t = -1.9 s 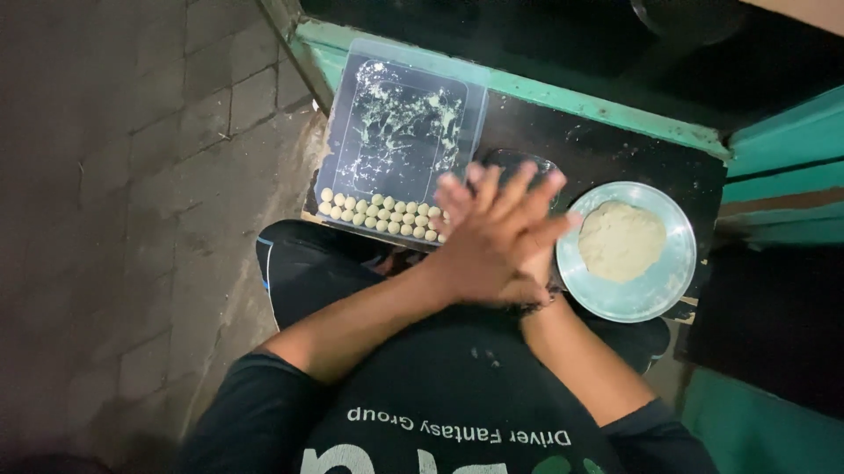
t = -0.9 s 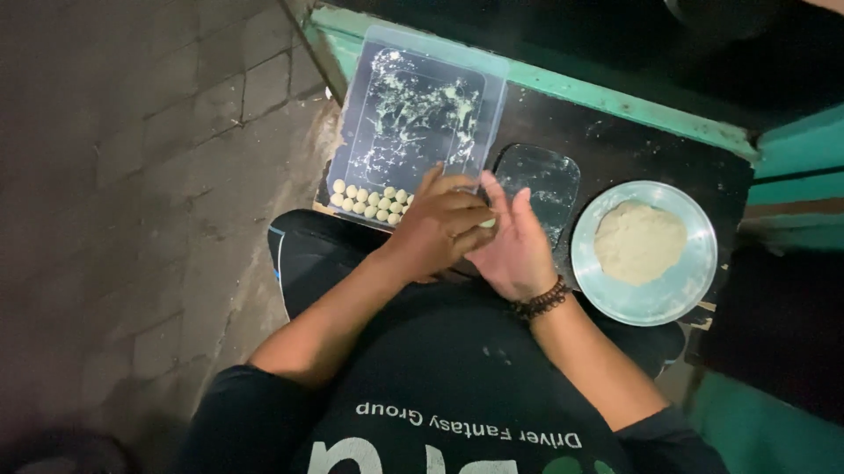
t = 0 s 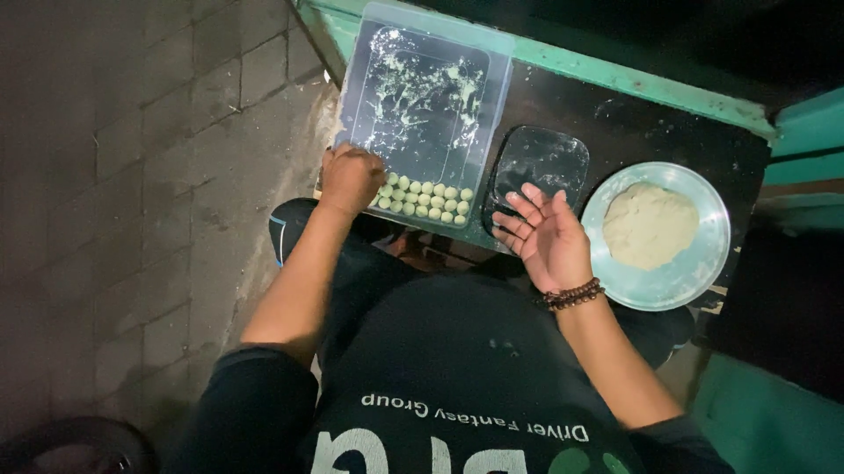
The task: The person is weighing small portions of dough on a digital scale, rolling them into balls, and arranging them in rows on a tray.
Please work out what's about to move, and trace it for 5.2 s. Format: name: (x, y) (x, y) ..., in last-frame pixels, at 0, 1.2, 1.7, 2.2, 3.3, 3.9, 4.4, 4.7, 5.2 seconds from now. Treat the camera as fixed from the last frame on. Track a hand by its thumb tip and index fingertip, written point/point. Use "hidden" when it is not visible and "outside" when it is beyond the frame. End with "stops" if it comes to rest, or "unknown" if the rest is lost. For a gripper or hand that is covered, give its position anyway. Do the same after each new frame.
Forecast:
small piece of dough: hidden hidden hidden hidden hidden hidden hidden (562, 211) (538, 199)
left hand: (381, 175)/(380, 175) (443, 256)/(447, 250) (439, 264)/(437, 259) stops
right hand: (562, 193)/(524, 190) (626, 248)/(640, 240) (622, 239)/(627, 236) (624, 233)/(631, 240) (614, 239)/(624, 235) (620, 245)/(624, 238) (647, 232)/(646, 232) (572, 214)/(565, 206) (547, 203)/(542, 198)

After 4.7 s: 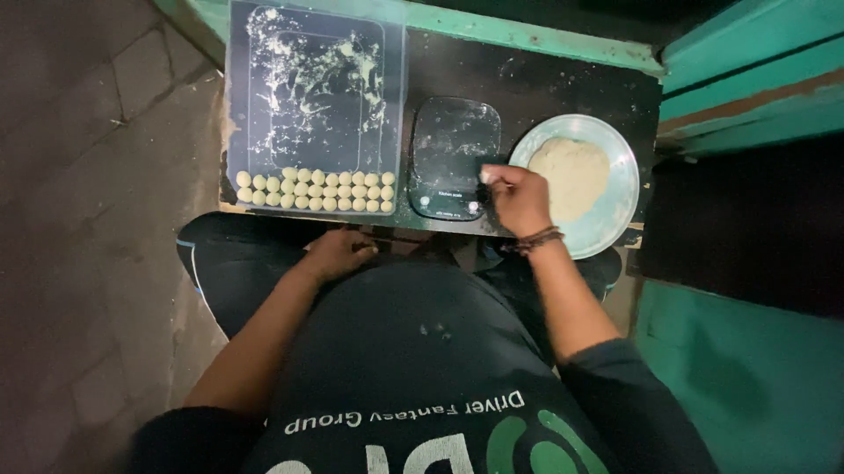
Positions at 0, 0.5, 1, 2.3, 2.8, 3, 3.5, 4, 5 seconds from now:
small piece of dough: (485, 176) (460, 168) (469, 167) hidden hidden (445, 159) hidden hidden hidden
left hand: (374, 249)/(373, 245) (374, 249)/(372, 244) (375, 248)/(371, 245) (373, 250)/(374, 249) (384, 253)/(386, 247) (387, 210)/(392, 204) (370, 135)/(394, 137) (392, 154)/(399, 156) (463, 264)/(482, 141)
right hand: (495, 178)/(486, 171) (470, 171)/(464, 167) (507, 176)/(505, 179) (460, 168)/(467, 166) (477, 164)/(481, 162) (450, 165)/(448, 157) (394, 204)/(369, 173) (408, 220)/(399, 147) (472, 167)/(394, 129)

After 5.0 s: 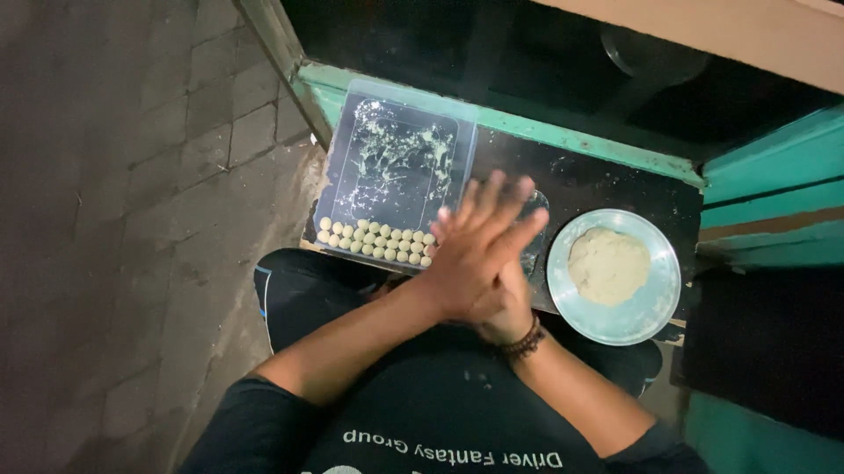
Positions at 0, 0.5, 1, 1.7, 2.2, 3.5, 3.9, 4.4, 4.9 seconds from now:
left hand: (519, 310)/(544, 214) (528, 272)/(521, 190) (541, 325)/(564, 235) (543, 347)/(574, 257) (531, 304)/(548, 218) (540, 328)/(571, 244) (536, 315)/(559, 228) (530, 308)/(547, 225) (537, 336)/(570, 253)
right hand: (534, 232)/(474, 197) (549, 272)/(505, 229) (506, 236)/(521, 200) (573, 224)/(516, 194) (538, 238)/(480, 199) (526, 258)/(519, 205) (520, 250)/(460, 206) (561, 224)/(490, 191) (577, 222)/(510, 189)

